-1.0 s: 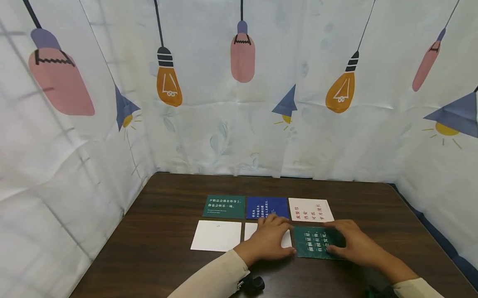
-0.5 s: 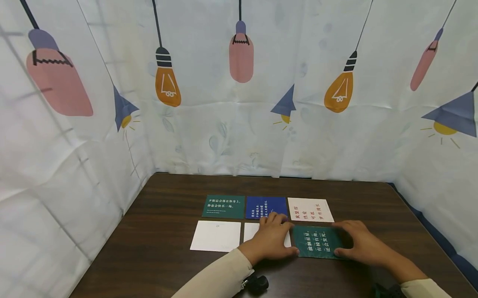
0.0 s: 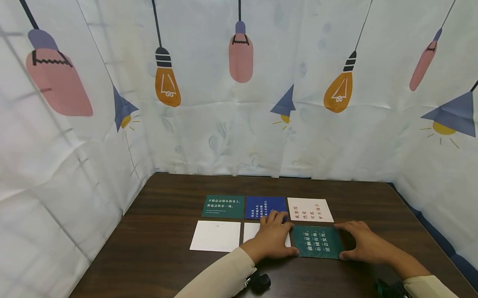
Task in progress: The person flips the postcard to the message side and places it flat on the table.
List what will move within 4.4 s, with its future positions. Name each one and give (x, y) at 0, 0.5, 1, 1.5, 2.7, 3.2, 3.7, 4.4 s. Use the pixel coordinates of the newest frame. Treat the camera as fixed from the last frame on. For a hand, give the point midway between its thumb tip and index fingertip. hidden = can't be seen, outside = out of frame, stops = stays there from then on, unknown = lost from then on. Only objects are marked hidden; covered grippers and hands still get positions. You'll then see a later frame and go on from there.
green postcard with large sideways text and white back: (317, 242) (317, 242) (317, 241) (319, 240) (321, 235) (323, 233) stops
left hand: (291, 241) (291, 242) (291, 240) (292, 238) (292, 228) (291, 233) stops
right hand: (332, 244) (331, 244) (331, 244) (332, 241) (338, 233) stops

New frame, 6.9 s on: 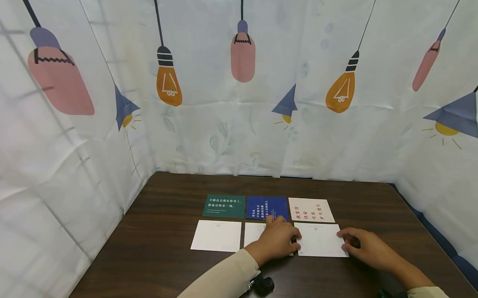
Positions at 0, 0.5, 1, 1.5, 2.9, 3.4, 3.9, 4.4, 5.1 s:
left hand: (295, 245) (294, 247) (295, 244) (282, 234) (245, 220) (230, 216) (219, 212) (207, 210) (197, 205)
right hand: (334, 245) (333, 247) (333, 243) (325, 235) (290, 219) (280, 216) (272, 215) (263, 212) (250, 210)

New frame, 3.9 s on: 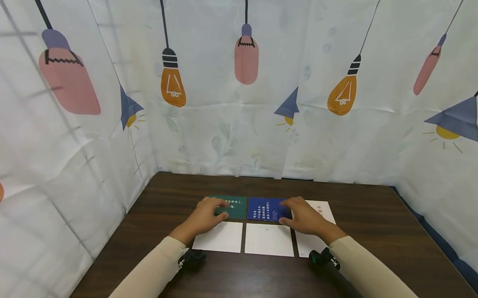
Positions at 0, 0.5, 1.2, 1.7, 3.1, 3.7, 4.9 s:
left hand: (221, 213) (209, 210) (199, 206) stops
right hand: (273, 215) (264, 213) (251, 211) (241, 208) (236, 208) stops

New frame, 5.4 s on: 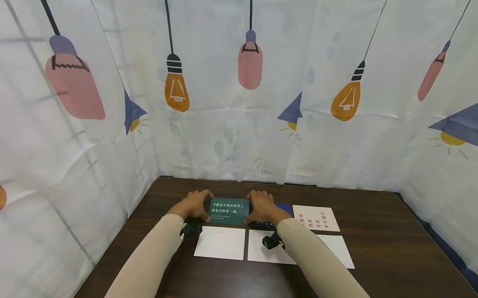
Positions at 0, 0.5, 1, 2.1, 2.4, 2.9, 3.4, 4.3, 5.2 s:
left hand: (203, 211) (202, 209) (202, 203) (197, 207) (197, 207) (197, 206) (195, 204) (199, 211) (199, 214)

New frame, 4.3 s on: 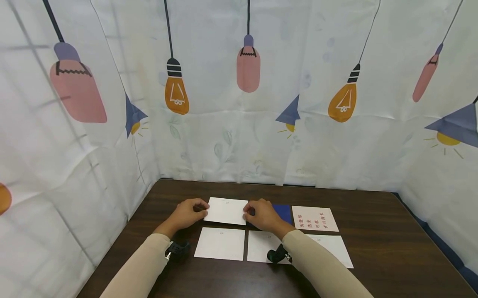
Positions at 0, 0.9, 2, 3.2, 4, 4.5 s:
green postcard with horizontal text and white back: (226, 211) (226, 213) (226, 214) (215, 210) stops
left hand: (199, 212) (199, 216) (199, 215) (223, 215) (233, 216) (237, 215)
right hand: (236, 217) (235, 219) (235, 218) (254, 217) (267, 215) (274, 215)

